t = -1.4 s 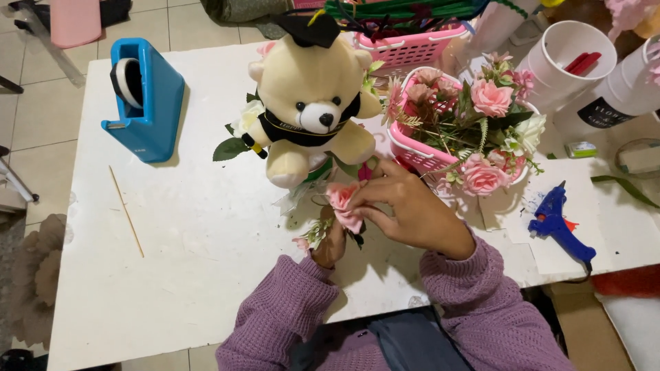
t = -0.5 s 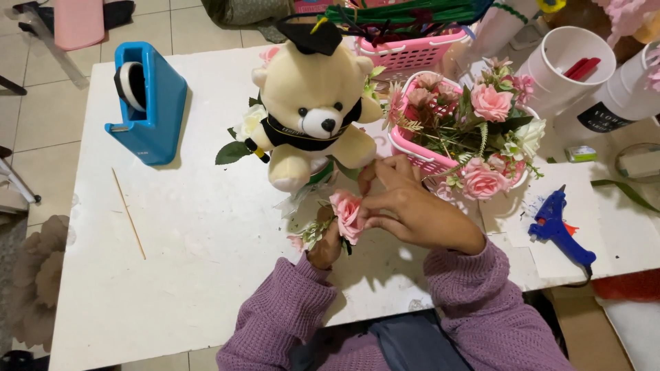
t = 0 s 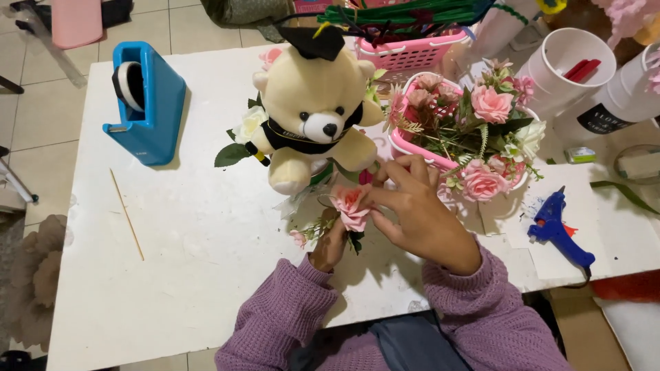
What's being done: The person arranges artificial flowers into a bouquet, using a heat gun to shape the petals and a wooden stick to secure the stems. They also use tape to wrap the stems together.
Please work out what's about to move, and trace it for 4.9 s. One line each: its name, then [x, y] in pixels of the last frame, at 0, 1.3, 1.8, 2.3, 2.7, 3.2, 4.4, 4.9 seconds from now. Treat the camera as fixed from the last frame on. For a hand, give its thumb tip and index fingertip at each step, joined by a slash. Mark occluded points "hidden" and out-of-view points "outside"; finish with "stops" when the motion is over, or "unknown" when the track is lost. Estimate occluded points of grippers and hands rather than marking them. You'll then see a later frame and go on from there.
pink artificial rose sprig: [342, 213] [351, 226] [346, 218] [347, 216] [350, 219] [351, 229] [346, 216] [349, 218]
left hand: [346, 231]/[349, 214] [358, 218]/[359, 205] [355, 216]/[356, 208] [351, 208]/[357, 203] [353, 206]/[358, 196] [359, 214]/[364, 205] [354, 211]/[357, 197] [356, 215]/[359, 200]
right hand: [369, 214]/[370, 209] [368, 217]/[369, 196] [370, 223]/[372, 220] [362, 219]/[373, 212] [364, 209]/[369, 212] [359, 220]/[371, 214] [365, 217]/[364, 221] [354, 209]/[366, 210]

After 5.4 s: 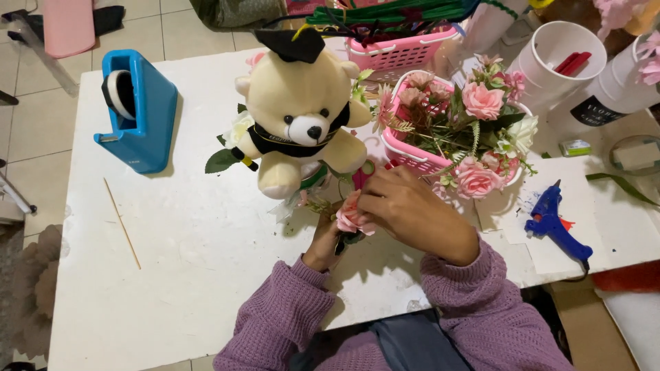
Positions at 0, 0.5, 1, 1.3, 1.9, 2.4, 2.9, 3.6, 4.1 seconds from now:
left hand: [359, 210]/[358, 197] [353, 209]/[349, 201] [343, 212]/[344, 202] [317, 228]/[320, 216] [307, 241]/[316, 226] [331, 226]/[341, 209] [333, 217]/[347, 199] [336, 212]/[348, 208] [342, 205]/[351, 200]
right hand: [359, 222]/[366, 214] [358, 220]/[357, 211] [357, 215]/[353, 209] [361, 214]/[366, 207] [359, 212]/[357, 210] [356, 225]/[353, 213] [358, 208]/[355, 205] [355, 228]/[352, 228] [355, 225]/[360, 224]

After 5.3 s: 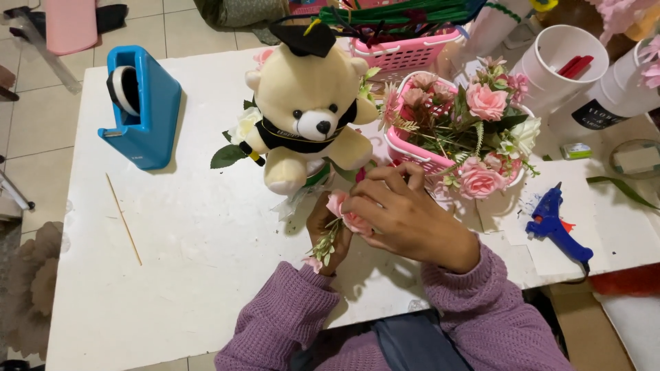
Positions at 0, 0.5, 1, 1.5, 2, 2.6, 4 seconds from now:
pink artificial rose sprig: [339, 221] [344, 214] [341, 211] [342, 214] [358, 226] [360, 242] [347, 235]
left hand: [361, 211]/[356, 207] [370, 206]/[358, 205] [357, 208]/[347, 215] [357, 208]/[343, 217] [368, 224]/[360, 227] [361, 234]/[359, 234] [360, 231]/[359, 231]
right hand: [358, 225]/[359, 212] [363, 207]/[371, 201] [350, 211]/[354, 210] [363, 203]/[368, 203] [369, 195]/[369, 190] [370, 230]/[375, 222] [350, 231]/[357, 239]

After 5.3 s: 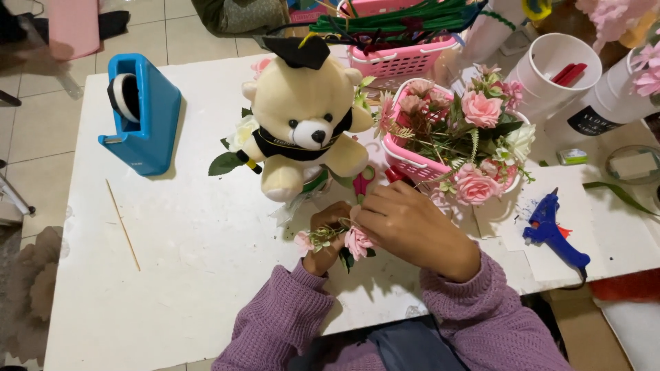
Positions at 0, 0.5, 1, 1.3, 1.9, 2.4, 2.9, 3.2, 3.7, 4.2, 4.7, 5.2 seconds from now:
pink artificial rose sprig: [349, 240] [351, 238] [344, 239] [348, 238] [346, 231] [344, 234] [340, 232] [341, 229] [340, 228] [343, 231] stops
left hand: [355, 220]/[359, 229] [363, 227]/[354, 233] [363, 224]/[355, 228] [350, 218]/[347, 221] [319, 227]/[320, 226] [348, 214]/[354, 209] [344, 215]/[354, 206] [355, 225]/[357, 212] stops
right hand: [355, 224]/[364, 224] [357, 210]/[365, 215] [350, 213]/[357, 219] [351, 215]/[355, 219] [354, 210]/[364, 217] [348, 216]/[355, 222] [345, 221]/[345, 224] [349, 215]/[347, 217] [350, 212]/[350, 215] [350, 216]/[352, 222] stops

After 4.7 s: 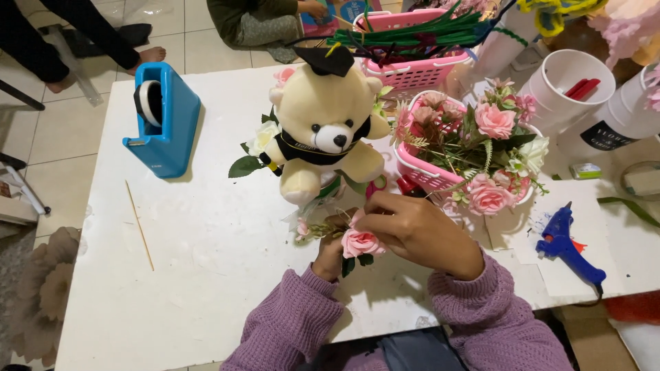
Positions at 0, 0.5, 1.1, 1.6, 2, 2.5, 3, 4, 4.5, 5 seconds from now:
pink artificial rose sprig: [354, 239] [357, 240] [359, 238] [359, 239] [359, 238] [358, 240] [352, 239] [347, 231] stops
left hand: [360, 228]/[364, 222] [362, 230]/[367, 221] [365, 224]/[369, 217] [365, 232]/[372, 219] [362, 233]/[367, 221] [340, 244]/[343, 235] [358, 229]/[360, 222] [348, 227]/[349, 216] [347, 223]/[349, 206] [355, 237]/[352, 208]
right hand: [363, 222]/[365, 230] [363, 223]/[365, 227] [370, 217]/[370, 219] [373, 219]/[374, 217] [374, 222]/[378, 219] [365, 225]/[367, 225] [359, 218]/[368, 224] [357, 218]/[351, 220] [361, 233]/[361, 215] [369, 232]/[361, 226]

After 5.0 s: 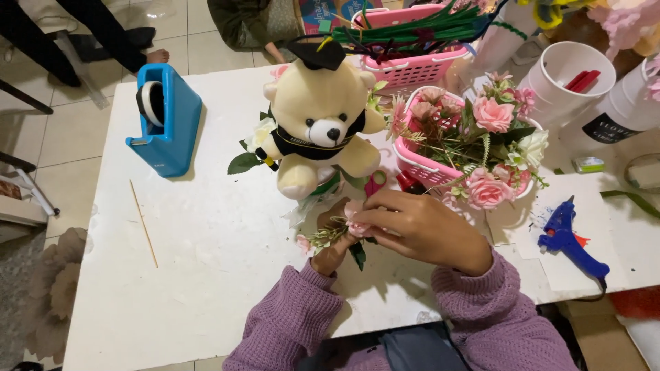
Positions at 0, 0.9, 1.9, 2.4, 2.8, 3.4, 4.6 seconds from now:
pink artificial rose sprig: [349, 227] [341, 258] [374, 187] [370, 184] [358, 186] [380, 173] [344, 193]
left hand: [356, 235]/[352, 205] [323, 236]/[323, 222] [326, 190]/[303, 181] [325, 198]/[329, 195] [330, 203]/[337, 205] [332, 207]/[329, 197] [320, 192]/[307, 177]
right hand: [367, 228]/[359, 222] [365, 247]/[343, 237] [375, 182]/[381, 179] [388, 189]/[388, 193] [351, 212]/[371, 204] [343, 213]/[353, 197] [316, 212]/[316, 193]

